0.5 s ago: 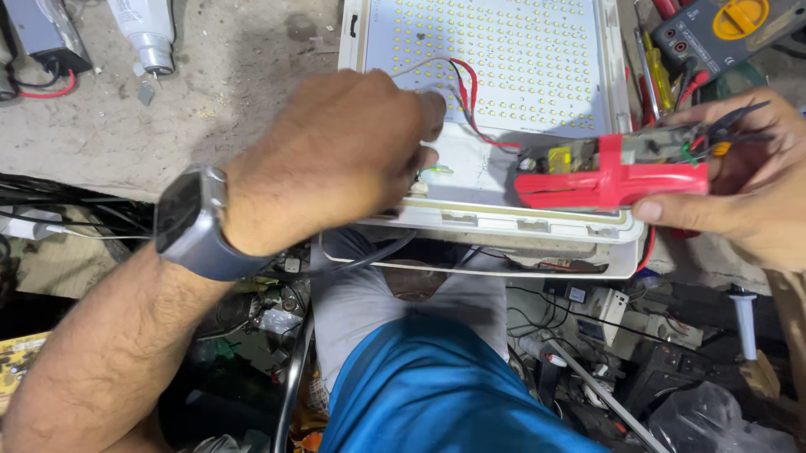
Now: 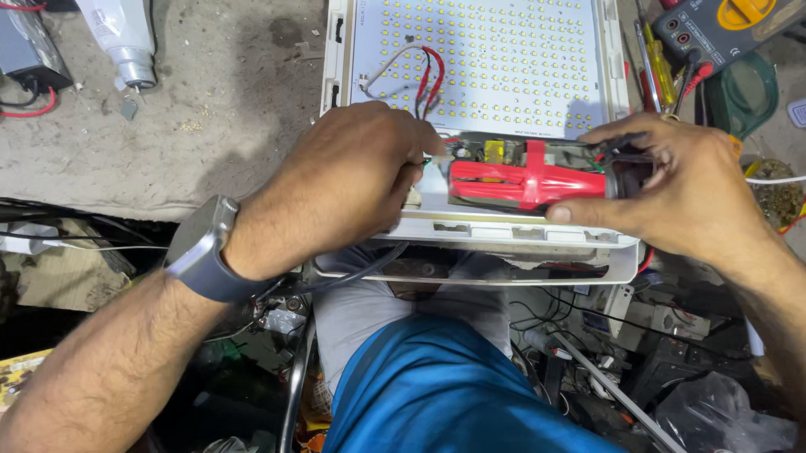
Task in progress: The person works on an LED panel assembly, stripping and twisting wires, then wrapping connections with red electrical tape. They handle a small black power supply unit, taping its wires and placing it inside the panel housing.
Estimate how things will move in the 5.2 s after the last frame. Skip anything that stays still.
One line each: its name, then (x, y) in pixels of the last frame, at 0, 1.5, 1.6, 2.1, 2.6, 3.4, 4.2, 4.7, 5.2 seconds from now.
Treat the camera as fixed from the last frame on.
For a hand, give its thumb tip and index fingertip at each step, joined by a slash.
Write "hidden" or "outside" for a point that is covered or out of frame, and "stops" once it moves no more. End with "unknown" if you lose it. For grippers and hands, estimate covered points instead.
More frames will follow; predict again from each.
black power supply unit with red tape: (531, 174) (480, 173) (478, 171) (480, 172) (478, 169) (490, 171) (494, 180) stops
left hand: (411, 162)/(435, 148) (345, 175)/(368, 148) (364, 181)/(370, 175) (396, 161)/(387, 158) (390, 143)/(391, 122) (371, 146)/(370, 137) (388, 152)/(396, 139) (448, 177)/(439, 152) (447, 189)/(450, 150)
right hand: (569, 216)/(601, 141) (498, 214)/(470, 157) (499, 213)/(473, 157) (494, 211)/(470, 160) (489, 207)/(472, 156) (551, 184)/(569, 137) (602, 190)/(616, 112) (568, 174)/(572, 136) (572, 174)/(576, 156)

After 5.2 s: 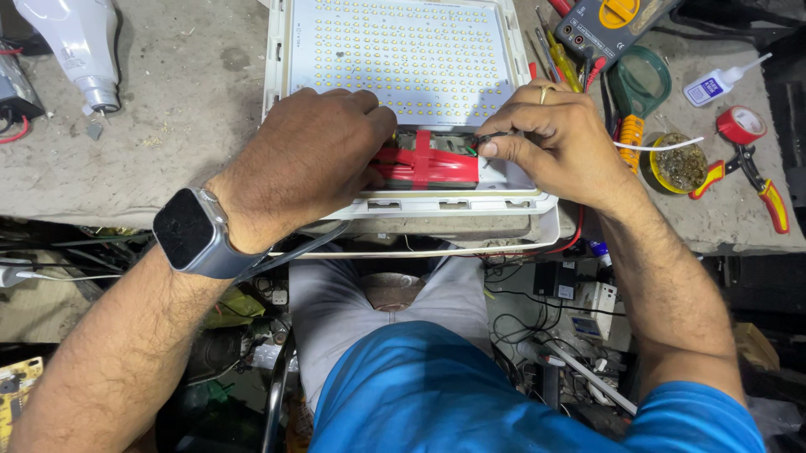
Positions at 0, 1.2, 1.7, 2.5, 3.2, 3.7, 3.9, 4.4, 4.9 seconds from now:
black power supply unit with red tape: (421, 160) (438, 145) (421, 152) (431, 136) (413, 149) (393, 152) (389, 150) (384, 154) (384, 158)
left hand: (377, 170)/(374, 135) (394, 142)/(419, 110) (364, 177)/(355, 144) (351, 148)/(348, 101) (328, 157)/(340, 143) (327, 156)/(339, 140) (318, 159)/(335, 136) (307, 135)/(319, 94) (293, 122)/(309, 89)
right hand: (485, 149)/(487, 134) (466, 207)/(427, 91) (437, 210)/(396, 116) (450, 198)/(423, 112) (424, 166)/(440, 116) (391, 186)/(377, 128) (392, 184)/(381, 123) (395, 180)/(361, 125) (377, 178)/(351, 129)

